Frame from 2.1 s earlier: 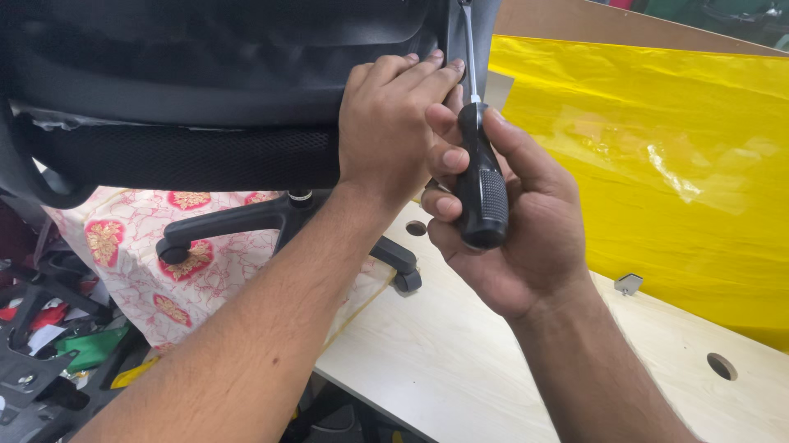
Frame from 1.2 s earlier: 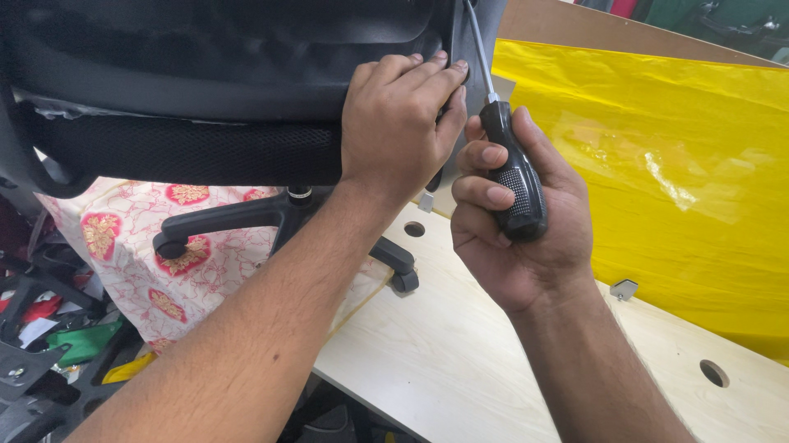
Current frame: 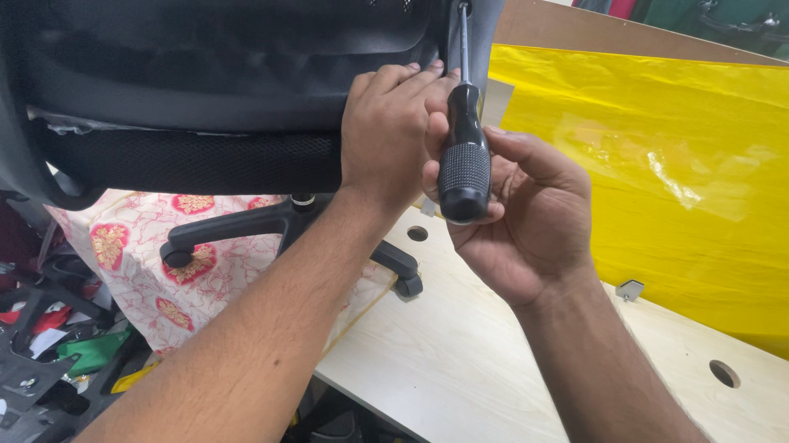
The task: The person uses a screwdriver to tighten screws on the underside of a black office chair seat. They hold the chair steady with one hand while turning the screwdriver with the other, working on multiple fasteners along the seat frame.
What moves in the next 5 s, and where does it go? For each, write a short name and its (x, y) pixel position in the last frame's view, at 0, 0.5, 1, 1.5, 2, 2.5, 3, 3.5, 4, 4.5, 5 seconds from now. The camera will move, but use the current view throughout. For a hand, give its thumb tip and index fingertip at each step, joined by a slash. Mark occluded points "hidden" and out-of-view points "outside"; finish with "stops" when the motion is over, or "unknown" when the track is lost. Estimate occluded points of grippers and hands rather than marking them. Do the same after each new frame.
black-handled screwdriver: (465, 133) (459, 145) (447, 147) (457, 151) (474, 153) (467, 159) (472, 159) (485, 170) (503, 169) (494, 174) (494, 175)
left hand: (467, 98)/(451, 81) (462, 98)/(449, 59) (454, 95)/(432, 42) (452, 100)/(427, 54) (456, 112)/(430, 59) (446, 112)/(429, 59) (439, 120)/(427, 59) (468, 142)/(426, 61) (479, 147)/(427, 62) stops
right hand: (491, 121)/(432, 109) (485, 125)/(432, 116) (477, 146)/(414, 118) (482, 143)/(436, 135) (503, 134)/(442, 131) (492, 156)/(435, 143) (493, 146)/(448, 148) (507, 139)/(470, 169) (522, 148)/(483, 156) (509, 133)/(477, 160) (510, 149)/(475, 156)

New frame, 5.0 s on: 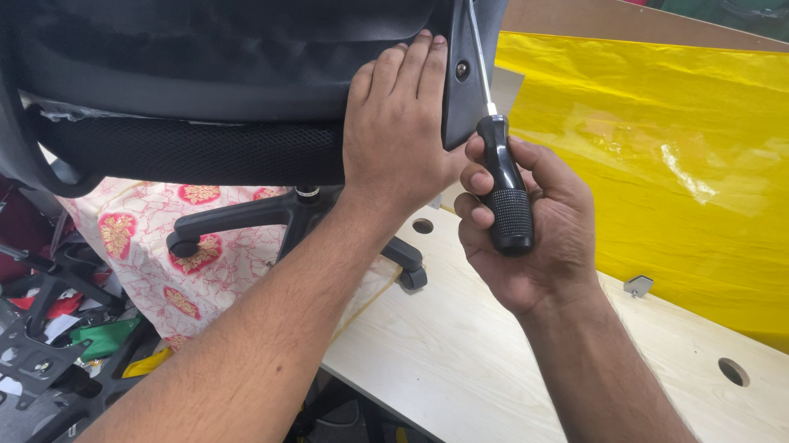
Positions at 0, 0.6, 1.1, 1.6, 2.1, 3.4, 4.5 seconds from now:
black-handled screwdriver: (502, 165) (497, 163) (501, 173) (532, 155) (544, 142) (457, 135) (479, 164)
left hand: (489, 131)/(433, 46) (474, 125)/(430, 45) (484, 127)/(432, 43) (475, 133)/(432, 47) (476, 130)/(431, 44) (451, 101)/(432, 45) (452, 107)/(429, 48)
right hand: (519, 137)/(481, 145) (515, 131)/(481, 143) (517, 144)/(478, 153) (538, 140)/(516, 133) (548, 128)/(530, 118) (491, 140)/(434, 133) (499, 125)/(452, 149)

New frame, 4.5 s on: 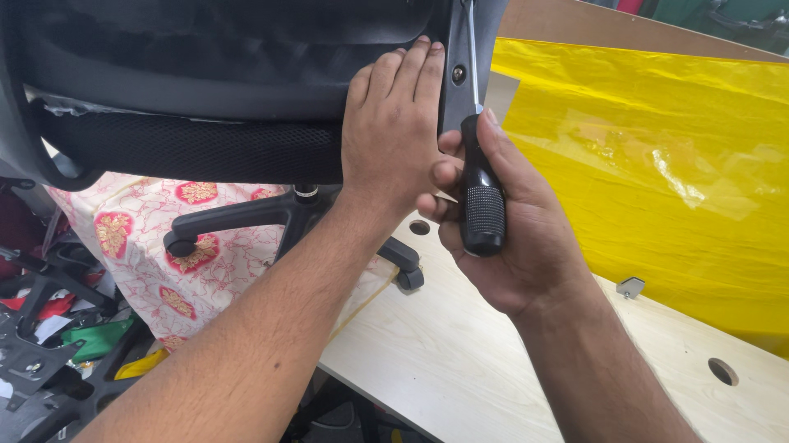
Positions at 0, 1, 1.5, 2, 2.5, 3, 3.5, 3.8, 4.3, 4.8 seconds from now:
black-handled screwdriver: (478, 164) (545, 122) (567, 103) (467, 130) (446, 126) (461, 129) (470, 131) (470, 143) (486, 155) (498, 150)
left hand: (452, 107)/(428, 48) (475, 136)/(434, 51) (478, 135)/(434, 50) (460, 99)/(432, 49) (476, 109)/(435, 43) (469, 101)/(432, 43) (457, 99)/(432, 48) (450, 107)/(431, 44) (456, 121)/(432, 49) (477, 132)/(434, 54)
right hand: (498, 125)/(451, 148) (557, 97)/(515, 112) (603, 104)/(517, 86) (503, 107)/(449, 119) (475, 147)/(414, 111) (495, 128)/(438, 116) (507, 117)/(447, 125) (506, 131)/(450, 144) (523, 133)/(464, 153) (537, 118)/(474, 144)

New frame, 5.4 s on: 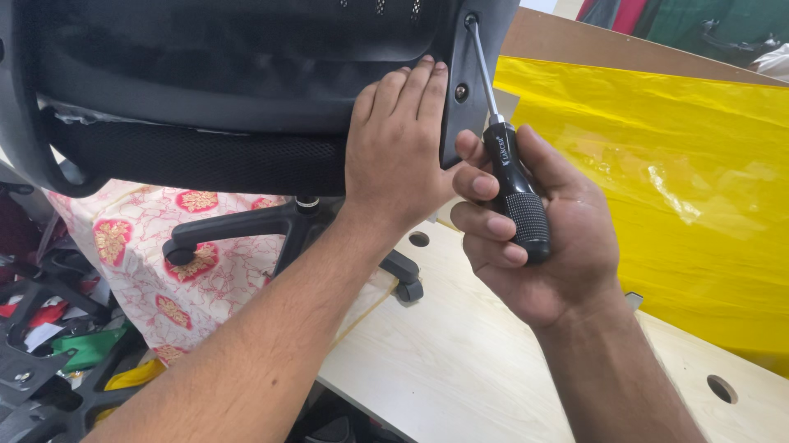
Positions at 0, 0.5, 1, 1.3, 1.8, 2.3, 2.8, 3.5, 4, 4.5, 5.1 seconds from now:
black-handled screwdriver: (512, 174) (499, 163) (495, 137) (511, 141) (522, 154) (500, 162) (504, 169) (491, 157) (497, 151) (486, 159) (491, 176)
left hand: (480, 141)/(436, 66) (459, 127)/(435, 68) (462, 127)/(437, 73) (475, 128)/(434, 67) (480, 138)/(437, 69) (477, 138)/(433, 71) (471, 138)/(433, 71) (473, 125)/(433, 67) (487, 131)/(435, 69) (499, 177)/(433, 72) (496, 144)/(436, 71)
right hand: (530, 133)/(473, 146) (523, 134)/(474, 136) (526, 103)/(485, 120) (538, 96)/(493, 128) (547, 109)/(502, 137) (512, 98)/(485, 147) (521, 126)/(482, 136) (515, 95)/(473, 124) (521, 117)/(490, 117) (520, 116)/(486, 129) (516, 124)/(478, 135)

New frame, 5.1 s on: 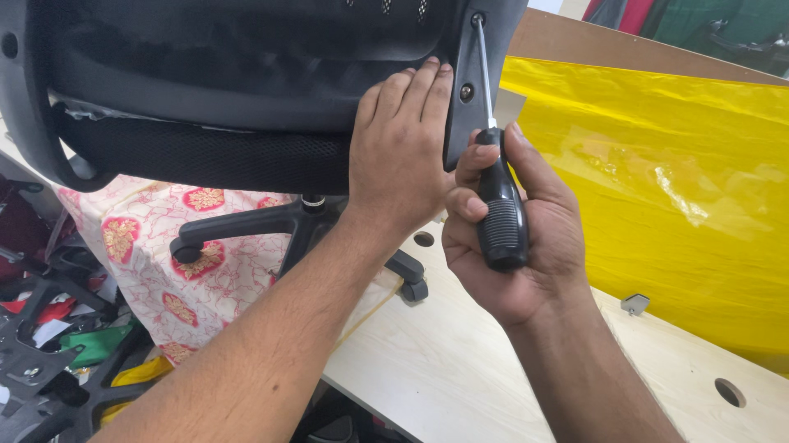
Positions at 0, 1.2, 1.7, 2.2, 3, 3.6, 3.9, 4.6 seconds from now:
black-handled screwdriver: (497, 178) (494, 189) (483, 176) (476, 177) (481, 173) (497, 185) (499, 188) (489, 183)
left hand: (502, 145)/(441, 72) (489, 140)/(439, 72) (472, 128)/(440, 73) (492, 144)/(442, 73) (470, 128)/(439, 72) (478, 135)/(439, 73) (481, 140)/(440, 74) (473, 131)/(441, 71)
right hand: (522, 125)/(484, 137) (511, 154)/(473, 147) (510, 129)/(468, 131) (508, 121)/(464, 125) (506, 124)/(472, 131) (520, 138)/(482, 147) (524, 138)/(486, 147) (508, 130)/(473, 141)

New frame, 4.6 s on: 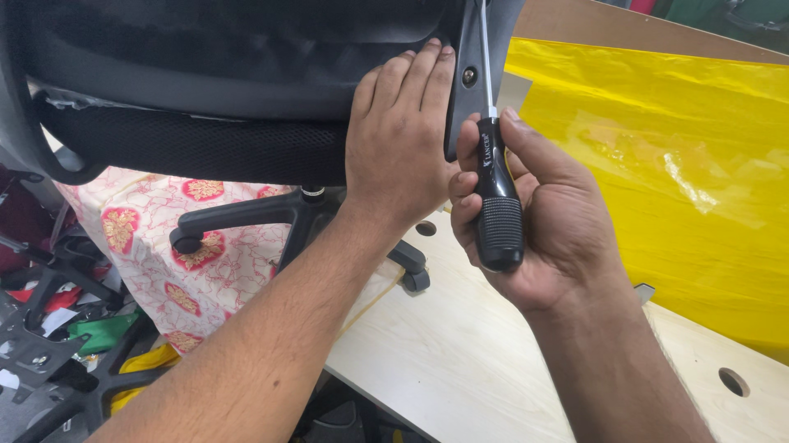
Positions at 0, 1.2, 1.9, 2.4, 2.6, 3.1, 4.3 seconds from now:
black-handled screwdriver: (494, 171) (514, 264) (517, 256) (551, 250) (557, 250) (566, 258) (549, 253)
left hand: (476, 118)/(444, 53) (483, 141)/(444, 52) (471, 116)/(444, 67) (468, 116)/(447, 71) (470, 114)/(448, 70) (477, 109)/(454, 69) (471, 109)/(454, 65)
right hand: (514, 115)/(477, 127) (528, 202)/(489, 212) (531, 213)/(491, 214) (559, 204)/(522, 213) (567, 205)/(524, 210) (584, 204)/(539, 219) (551, 186)/(518, 202)

